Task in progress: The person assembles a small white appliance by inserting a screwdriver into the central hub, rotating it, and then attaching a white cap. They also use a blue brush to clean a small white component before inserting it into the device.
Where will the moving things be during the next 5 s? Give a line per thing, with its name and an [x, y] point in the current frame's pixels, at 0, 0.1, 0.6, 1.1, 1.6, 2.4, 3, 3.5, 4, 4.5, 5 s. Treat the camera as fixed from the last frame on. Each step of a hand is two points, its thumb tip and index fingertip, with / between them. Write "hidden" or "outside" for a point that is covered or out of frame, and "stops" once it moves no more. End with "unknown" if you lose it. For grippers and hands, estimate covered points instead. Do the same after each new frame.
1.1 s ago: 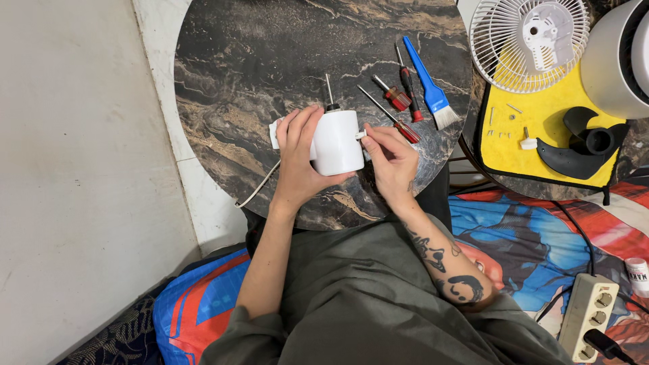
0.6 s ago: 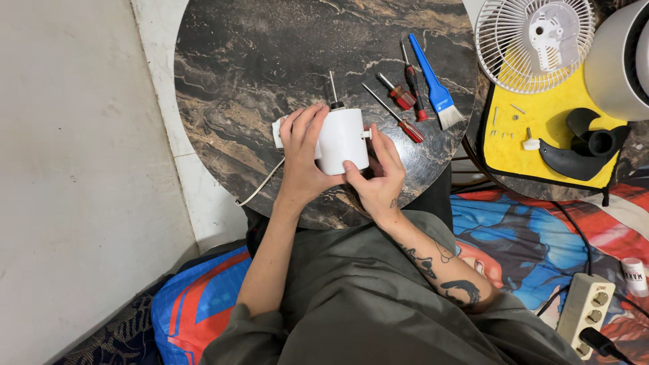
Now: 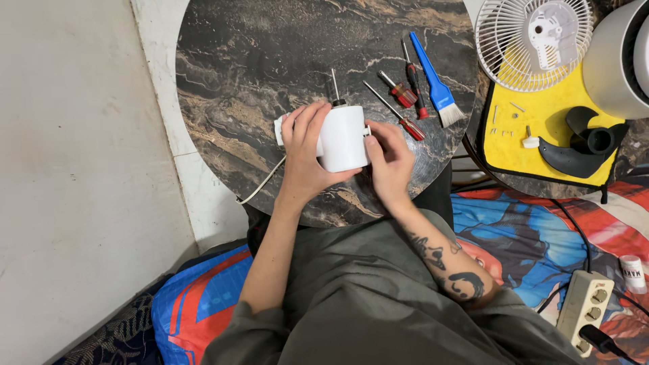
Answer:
white fan motor housing: [339, 138] [340, 139] [341, 138] [340, 138] [340, 137] [341, 139] [341, 137] [341, 138] [336, 131] [321, 106] [323, 103]
left hand: [357, 170]/[328, 110] [358, 170]/[329, 108] [358, 171]/[329, 107] [361, 173]/[331, 109] [359, 171]/[329, 107] [354, 167]/[329, 109] [360, 168]/[329, 109] [358, 173]/[322, 106] [342, 169]/[293, 112] [315, 148]/[303, 102] [284, 129]/[323, 108]
right hand: [367, 138]/[368, 124] [367, 140]/[368, 124] [372, 133]/[371, 129] [370, 134]/[370, 131] [370, 143]/[378, 127] [354, 155]/[371, 139] [374, 131]/[375, 124] [380, 132]/[379, 118] [346, 144]/[354, 130] [366, 144]/[369, 102] [349, 139]/[340, 93]

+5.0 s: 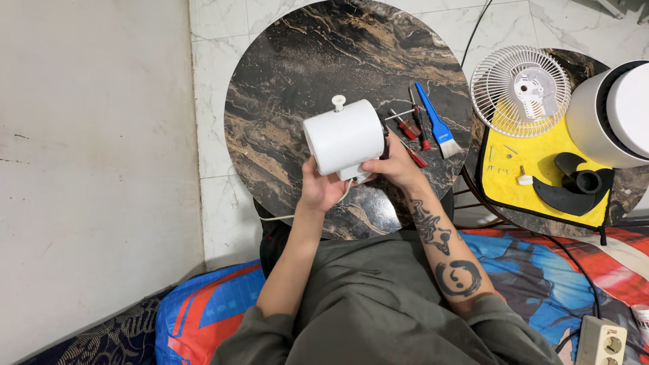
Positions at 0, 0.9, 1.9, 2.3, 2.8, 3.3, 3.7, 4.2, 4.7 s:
white fan motor housing: [345, 137] [321, 117] [330, 118] [329, 119] [344, 129] [358, 126] [358, 122] stops
left hand: [310, 154]/[344, 142] [296, 108]/[295, 95] [314, 107]/[309, 92] [309, 111]/[312, 96] [305, 114]/[342, 106] [326, 119]/[331, 102] [343, 133]/[331, 98] [352, 133]/[329, 98] [352, 141]/[323, 101]
right hand: [364, 165]/[360, 131] [349, 155]/[341, 148] [361, 133]/[361, 116] [360, 136]/[361, 116] [332, 161]/[371, 135] [346, 152]/[383, 133] [342, 156]/[383, 129] [345, 158]/[385, 128] [349, 167]/[384, 127]

